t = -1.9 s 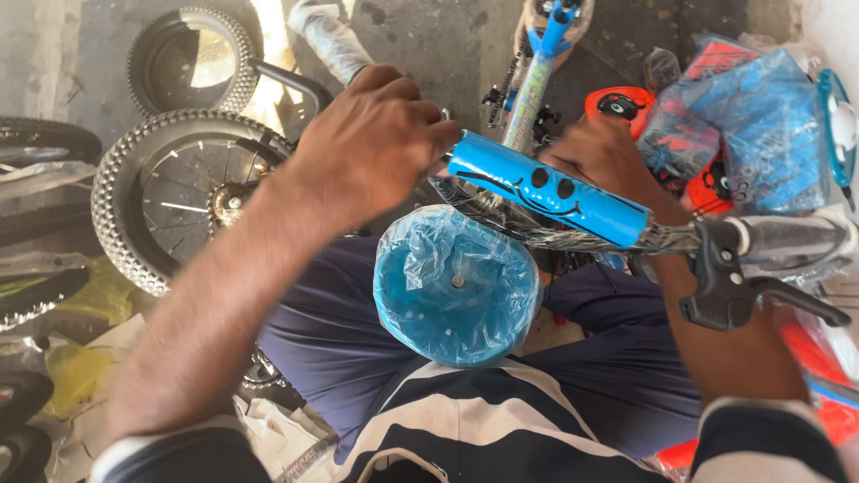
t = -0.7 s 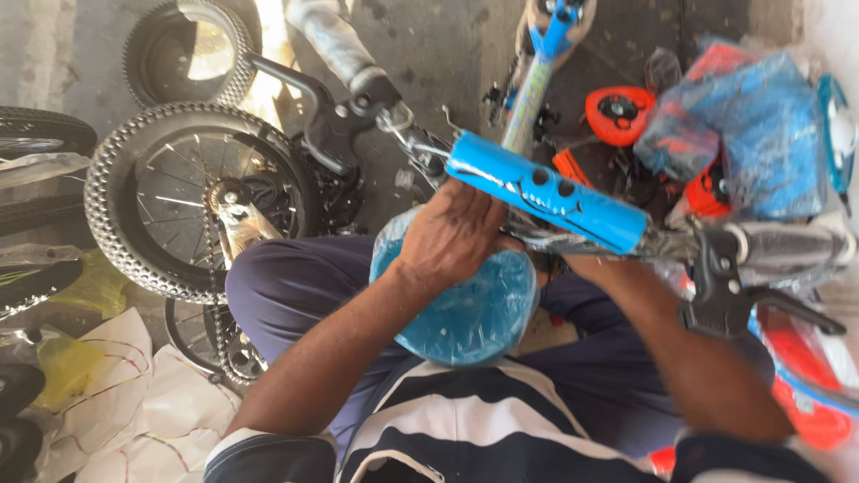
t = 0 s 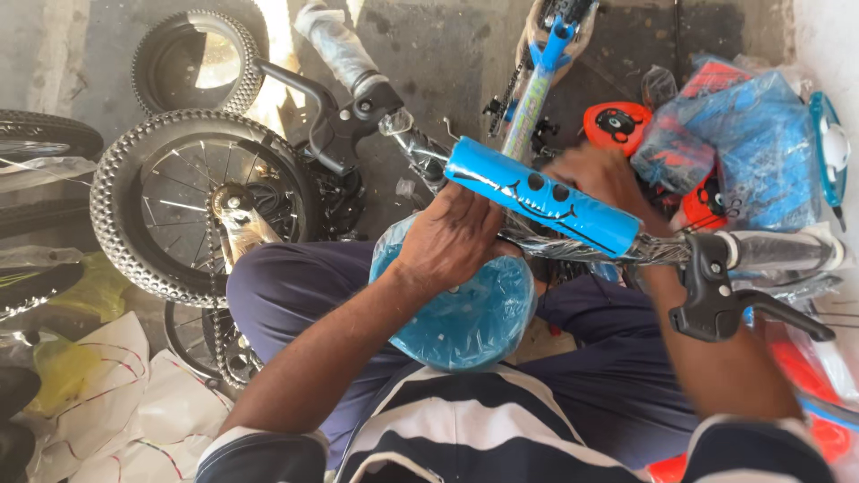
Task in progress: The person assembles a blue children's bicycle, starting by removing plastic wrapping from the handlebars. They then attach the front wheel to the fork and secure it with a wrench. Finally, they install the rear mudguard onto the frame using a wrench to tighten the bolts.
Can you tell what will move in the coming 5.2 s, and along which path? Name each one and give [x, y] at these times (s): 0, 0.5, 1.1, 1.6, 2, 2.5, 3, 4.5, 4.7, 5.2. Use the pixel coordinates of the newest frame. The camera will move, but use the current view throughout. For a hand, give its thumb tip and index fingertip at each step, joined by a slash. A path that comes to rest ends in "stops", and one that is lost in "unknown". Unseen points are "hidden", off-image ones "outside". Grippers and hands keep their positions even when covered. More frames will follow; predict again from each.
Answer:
right hand: [544, 193]/[552, 180] [538, 209]/[544, 200] [537, 195]/[547, 176] [547, 193]/[552, 178] [534, 197]/[538, 170] [534, 176]/[530, 164] [529, 166]/[520, 152] [536, 181]/[535, 163] [536, 186]/[529, 162] [537, 189]/[540, 171]

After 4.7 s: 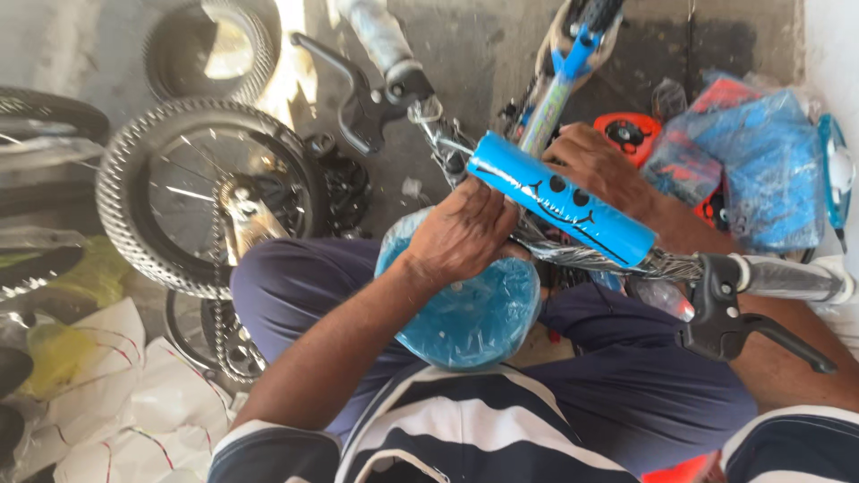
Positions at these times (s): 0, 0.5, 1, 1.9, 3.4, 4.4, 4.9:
blue children's bicycle: [536, 134] [537, 136] [533, 133] [536, 135] [531, 135] [534, 138] [571, 176]
left hand: [524, 251]/[508, 189] [522, 249]/[503, 192] [523, 250]/[508, 191] [519, 251]/[505, 189] [516, 251]/[508, 184] [515, 255]/[510, 187] [537, 280]/[513, 217]
right hand: [546, 193]/[541, 170] [546, 197]/[551, 180] [543, 193]/[545, 172] [538, 208]/[543, 186] [541, 192]/[540, 172] [540, 188]/[542, 176] [673, 226]/[681, 215]

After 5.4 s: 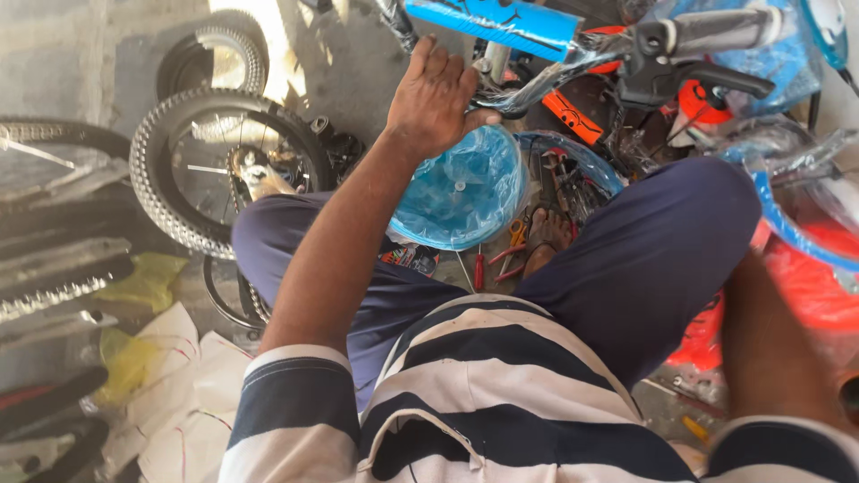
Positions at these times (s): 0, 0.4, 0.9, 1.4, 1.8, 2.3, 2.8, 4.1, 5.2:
blue children's bicycle: [494, 60] [496, 48] [496, 14] outside outside outside outside [531, 24] [507, 51]
left hand: [498, 118]/[464, 74] [497, 120]/[462, 76] [490, 117]/[462, 74] [476, 95]/[467, 26] [468, 73]/[459, 14] [468, 34]/outside [467, 57]/[461, 12] [524, 22]/[509, 32] outside
right hand: [762, 123]/[771, 137] [705, 177]/[712, 188] [742, 189]/[738, 198] outside [541, 80]/[539, 57] [540, 82]/[543, 71] [480, 79]/[485, 73] [589, 62]/[586, 62] [526, 116]/[524, 109]

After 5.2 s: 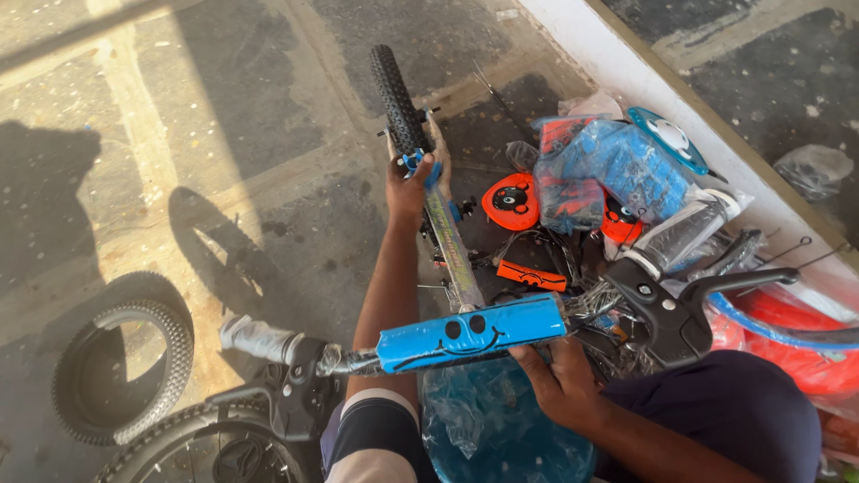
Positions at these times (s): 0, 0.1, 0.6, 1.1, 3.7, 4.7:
blue children's bicycle: [454, 255] [454, 249] [439, 268] [417, 263] [431, 143] [416, 132]
left hand: [428, 158]/[399, 155] [425, 159]/[411, 154] [379, 157]/[380, 161] [308, 167]/[294, 189] [412, 248]/[377, 214] [392, 242]/[383, 194]
right hand: [516, 341]/[508, 329] [519, 344]/[514, 331] [536, 266]/[533, 242] [499, 211]/[510, 183] [586, 27]/[586, 32] [412, 207]/[416, 202]

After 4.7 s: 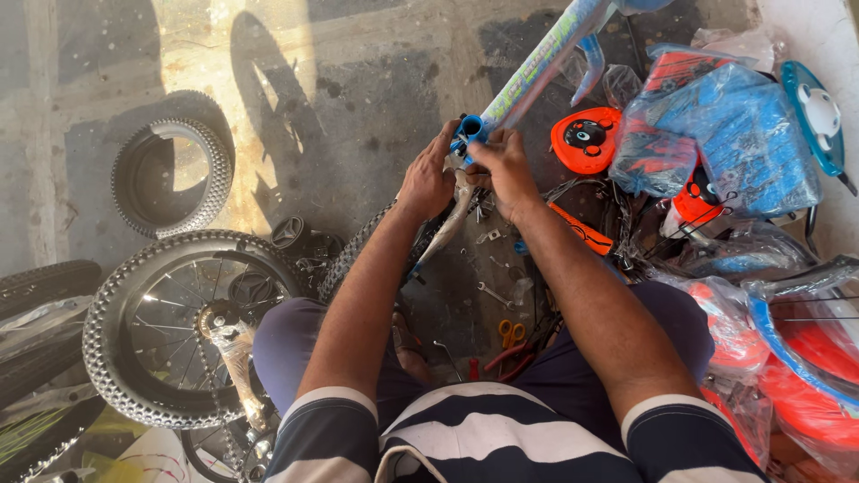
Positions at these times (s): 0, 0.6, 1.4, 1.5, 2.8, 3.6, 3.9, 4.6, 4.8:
blue children's bicycle: [526, 83] [525, 80] [522, 84] [521, 83] [524, 89] [490, 162] stops
left hand: [444, 177]/[451, 119] [442, 174]/[451, 116] [442, 172]/[451, 115] [443, 172]/[451, 116] [439, 174]/[451, 120] [398, 209]/[377, 185] [411, 197]/[384, 159] [422, 227]/[392, 176] [403, 233]/[388, 179]
right hand: [479, 146]/[485, 139] [476, 142]/[477, 141] [473, 140]/[473, 148] [470, 142]/[475, 145] [501, 134]/[474, 165] [679, 151]/[618, 125] [703, 215]/[659, 175] [785, 301]/[774, 287] [776, 276]/[787, 251]

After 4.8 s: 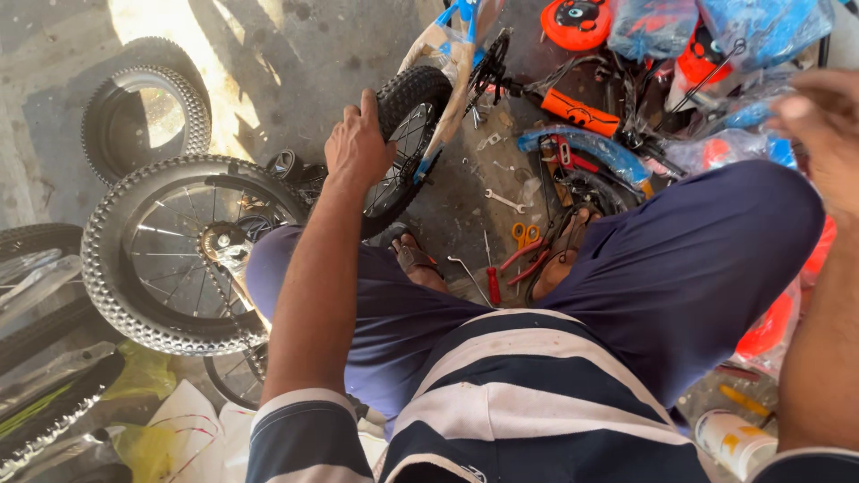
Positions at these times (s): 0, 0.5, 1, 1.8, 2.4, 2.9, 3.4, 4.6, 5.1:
blue mudguard in plastic wrap: [596, 146] [596, 146] [596, 146] [596, 146] [596, 146] [559, 127] [553, 85] [372, 42] [376, 65]
black mudguard with wire stays in plastic wrap: [601, 185] [601, 185] [569, 188] [690, 156] [674, 171] [656, 164] stops
left hand: [392, 150]/[366, 91] [399, 147]/[363, 89] [398, 96]/[369, 62] [424, 87]/[403, 55] [411, 92]/[386, 66] [396, 79]/[374, 57] [444, 103]/[421, 76] [370, 102]/[332, 36] [376, 121]/[345, 69]
right hand: [792, 103]/[803, 76] [579, 121]/[602, 102] [582, 212]/[567, 191] [715, 125]/[717, 116] [703, 139]/[742, 136] [560, 170]/[570, 160] [563, 147]/[555, 154] [489, 208]/[487, 186] [491, 223]/[487, 203]

